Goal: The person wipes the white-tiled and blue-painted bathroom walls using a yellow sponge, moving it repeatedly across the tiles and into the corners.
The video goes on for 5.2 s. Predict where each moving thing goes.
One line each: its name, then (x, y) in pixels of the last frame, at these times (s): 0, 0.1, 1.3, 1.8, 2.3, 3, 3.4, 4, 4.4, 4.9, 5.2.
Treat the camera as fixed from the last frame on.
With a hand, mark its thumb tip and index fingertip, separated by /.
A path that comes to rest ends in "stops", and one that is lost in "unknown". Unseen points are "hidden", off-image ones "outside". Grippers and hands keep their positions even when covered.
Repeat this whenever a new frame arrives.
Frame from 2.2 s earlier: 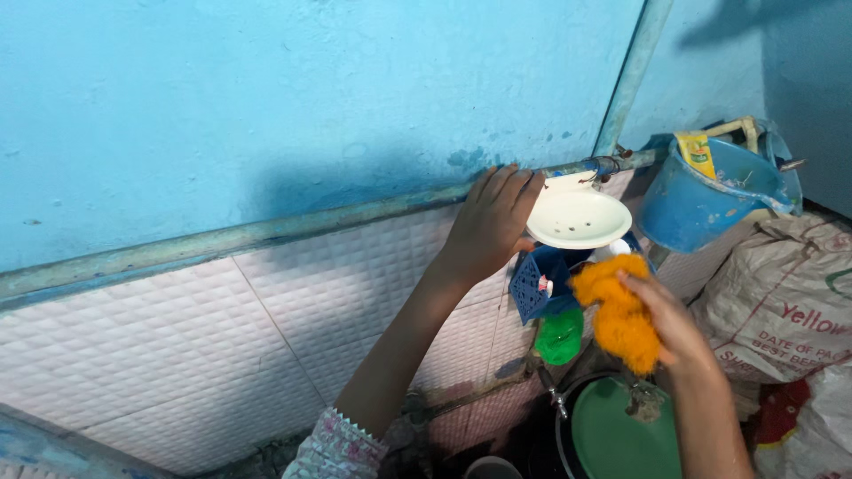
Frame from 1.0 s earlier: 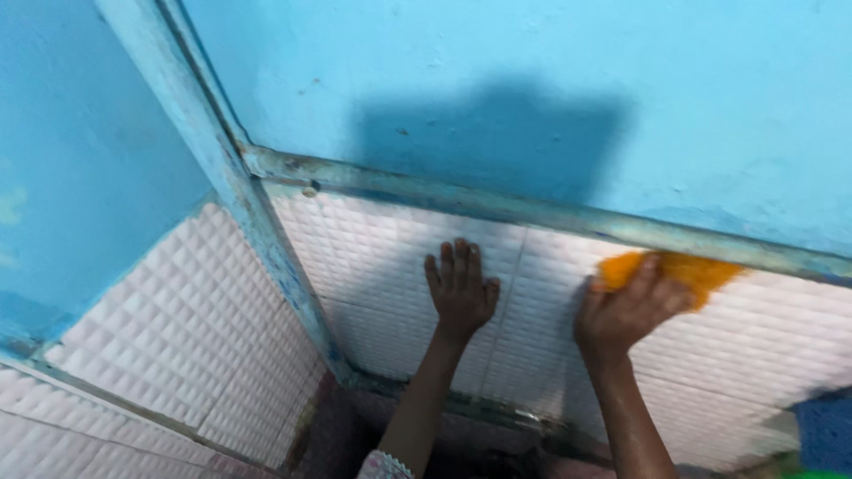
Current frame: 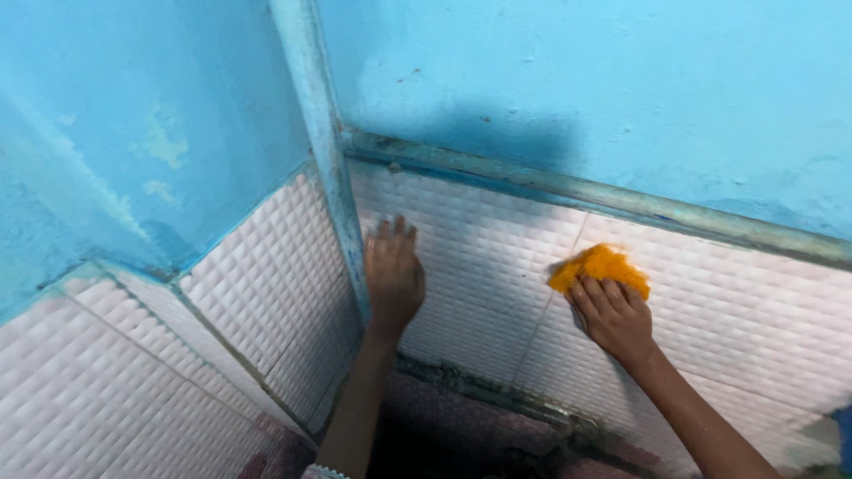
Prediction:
yellow-orange sponge cloth: (600, 273) (594, 247) (520, 278) (465, 251) (400, 305) (402, 284) (467, 323) (466, 276) (520, 267) (510, 291) (468, 221)
left hand: (412, 257)/(410, 230) (393, 233)/(378, 207) (357, 228)/(326, 210) (356, 223)/(325, 205) (358, 219)/(329, 204) (364, 218)/(334, 201) (363, 222)/(333, 208) (354, 227)/(326, 213) stops
right hand: (572, 296)/(575, 278) (550, 273)/(563, 253) (507, 305)/(501, 287) (450, 281)/(445, 262) (399, 331)/(384, 314) (398, 310)/(388, 291) (460, 349)/(453, 340) (459, 292)/(453, 267) (518, 290)/(498, 268) (493, 308)/(480, 287) (447, 245)/(439, 221)

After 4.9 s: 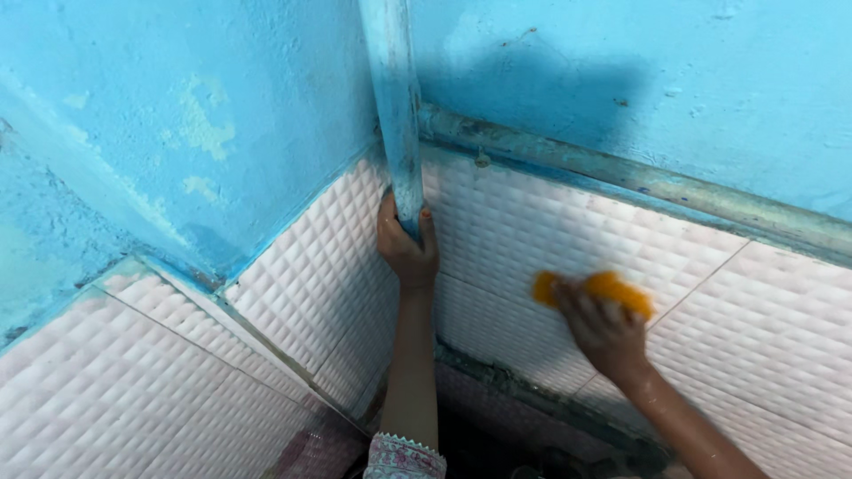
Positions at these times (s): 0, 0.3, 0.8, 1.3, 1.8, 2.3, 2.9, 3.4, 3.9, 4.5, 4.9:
yellow-orange sponge cloth: (594, 293) (559, 213) (456, 305) (537, 264) (617, 427) (645, 422) (623, 408) (588, 247) (711, 278) (720, 249) (759, 241)
left hand: (425, 207)/(395, 190) (424, 206)/(396, 190) (430, 206)/(401, 186) (428, 206)/(397, 188) (430, 203)/(397, 188) (581, 413)/(563, 379) (624, 421)/(604, 391) (669, 281)/(613, 243) (779, 310)/(759, 277) (741, 251)/(707, 206) (785, 254)/(746, 205)
right hand: (570, 308)/(559, 285) (529, 237)/(525, 210) (453, 329)/(441, 307) (530, 287)/(516, 262) (629, 428)/(618, 410) (678, 409)/(646, 388) (640, 430)/(631, 413) outside outside outside outside

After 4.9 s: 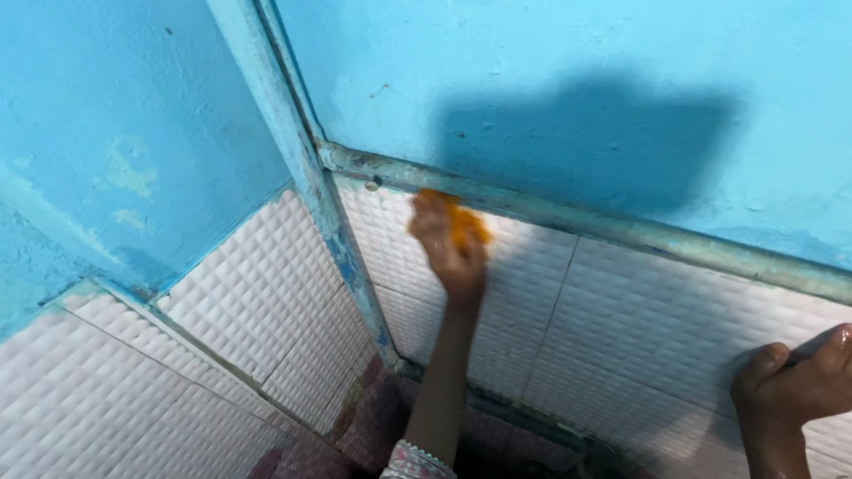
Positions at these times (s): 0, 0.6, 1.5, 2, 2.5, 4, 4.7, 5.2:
yellow-orange sponge cloth: (451, 221) (402, 196) (433, 195) (459, 209) (502, 219) (496, 292) (515, 291) (533, 299)
left hand: (468, 228)/(437, 199) (404, 196)/(373, 180) (443, 201)/(422, 173) (470, 211)/(451, 183) (514, 231)/(502, 197) (517, 312)/(512, 280) (538, 314)/(542, 281) (559, 320)/(561, 292)
right hand: (773, 343)/(840, 328) (792, 373)/outside (811, 378)/outside (828, 380)/outside (808, 371)/outside (611, 323)/(649, 299) (594, 323)/(620, 293) (583, 334)/(614, 305)

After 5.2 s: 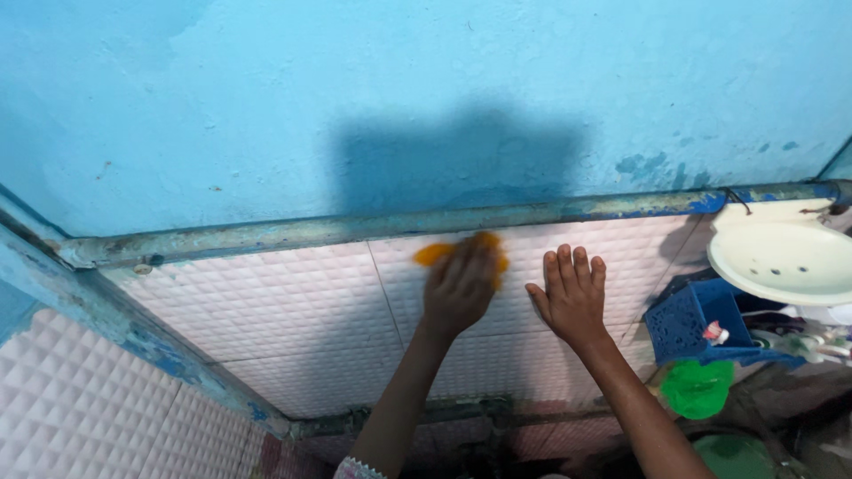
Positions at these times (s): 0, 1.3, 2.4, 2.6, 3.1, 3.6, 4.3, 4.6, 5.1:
yellow-orange sponge cloth: (466, 258) (397, 253) (410, 265) (408, 259) (391, 255) (374, 221) (304, 211) (341, 216) (420, 215)
left hand: (495, 274)/(491, 247) (433, 264)/(412, 230) (447, 273)/(429, 238) (439, 269)/(425, 236) (431, 262)/(414, 231) (406, 227)/(378, 192) (320, 210)/(276, 193) (366, 225)/(324, 193) (440, 227)/(408, 191)
right hand: (530, 284)/(552, 251) (558, 297)/(590, 268) (563, 296)/(592, 267) (572, 301)/(601, 274) (586, 306)/(615, 275) (631, 302)/(659, 274) (651, 302)/(681, 281) (656, 313)/(688, 287) (731, 348)/(776, 333)

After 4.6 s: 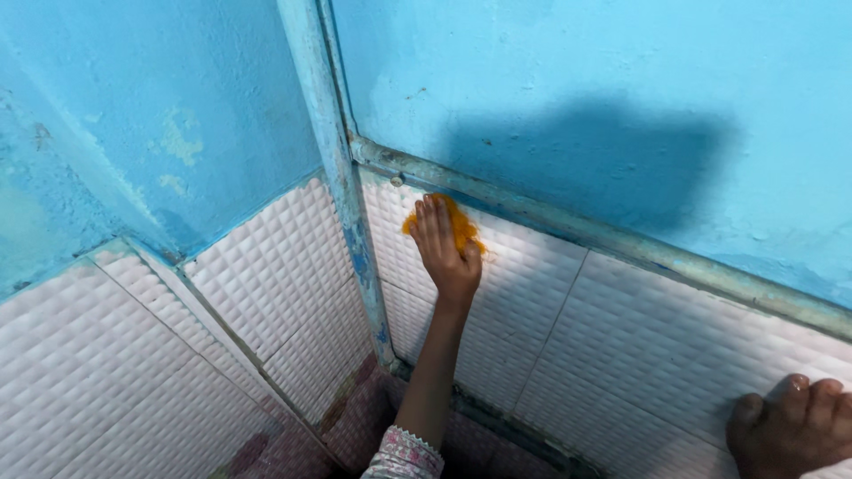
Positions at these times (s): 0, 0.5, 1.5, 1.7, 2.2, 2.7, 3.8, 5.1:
yellow-orange sponge cloth: (446, 226) (520, 242) (457, 275) (467, 265) (463, 271) (543, 277) (692, 289) (705, 276)
blue plastic toothbrush holder: (768, 448) (768, 448) (768, 448) (768, 448) (768, 448) (768, 448) (768, 448) (771, 383)
left hand: (467, 239)/(438, 202) (536, 258)/(515, 217) (488, 293)/(484, 263) (500, 283)/(492, 250) (497, 283)/(488, 254) (572, 298)/(580, 270) (718, 315)/(743, 288) (727, 302)/(758, 274)
right hand: (754, 397)/(801, 378) (839, 457)/outside (636, 352)/(662, 332) (613, 343)/(637, 324) (609, 343)/(631, 321) (613, 344)/(638, 322) (629, 374)/(643, 353) (750, 460)/(746, 441)

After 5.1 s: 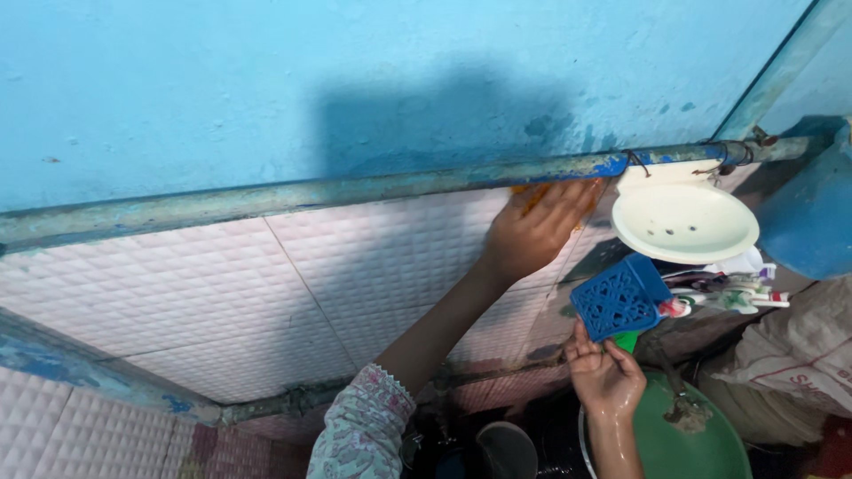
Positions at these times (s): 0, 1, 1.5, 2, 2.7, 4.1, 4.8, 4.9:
yellow-orange sponge cloth: (549, 196) (575, 197) (555, 210) (522, 216) (575, 204) (265, 290) (287, 410) (280, 420)
blue plastic toothbrush holder: (622, 298) (640, 319) (644, 323) (614, 321) (637, 311) (606, 337) hidden hidden
left hand: (572, 217)/(592, 182) (575, 230)/(583, 210) (573, 237)/(594, 207) (547, 244)/(563, 213) (598, 233)/(621, 202) (301, 291)/(245, 269) (246, 404)/(267, 380) (237, 415)/(264, 387)
right hand: (613, 344)/(608, 328) (646, 356)/(622, 347) (650, 358)/(633, 363) (623, 355)/(611, 363) (642, 349)/(633, 361) (472, 366)/(453, 367) (399, 393)/(379, 409) (368, 392)/(347, 405)

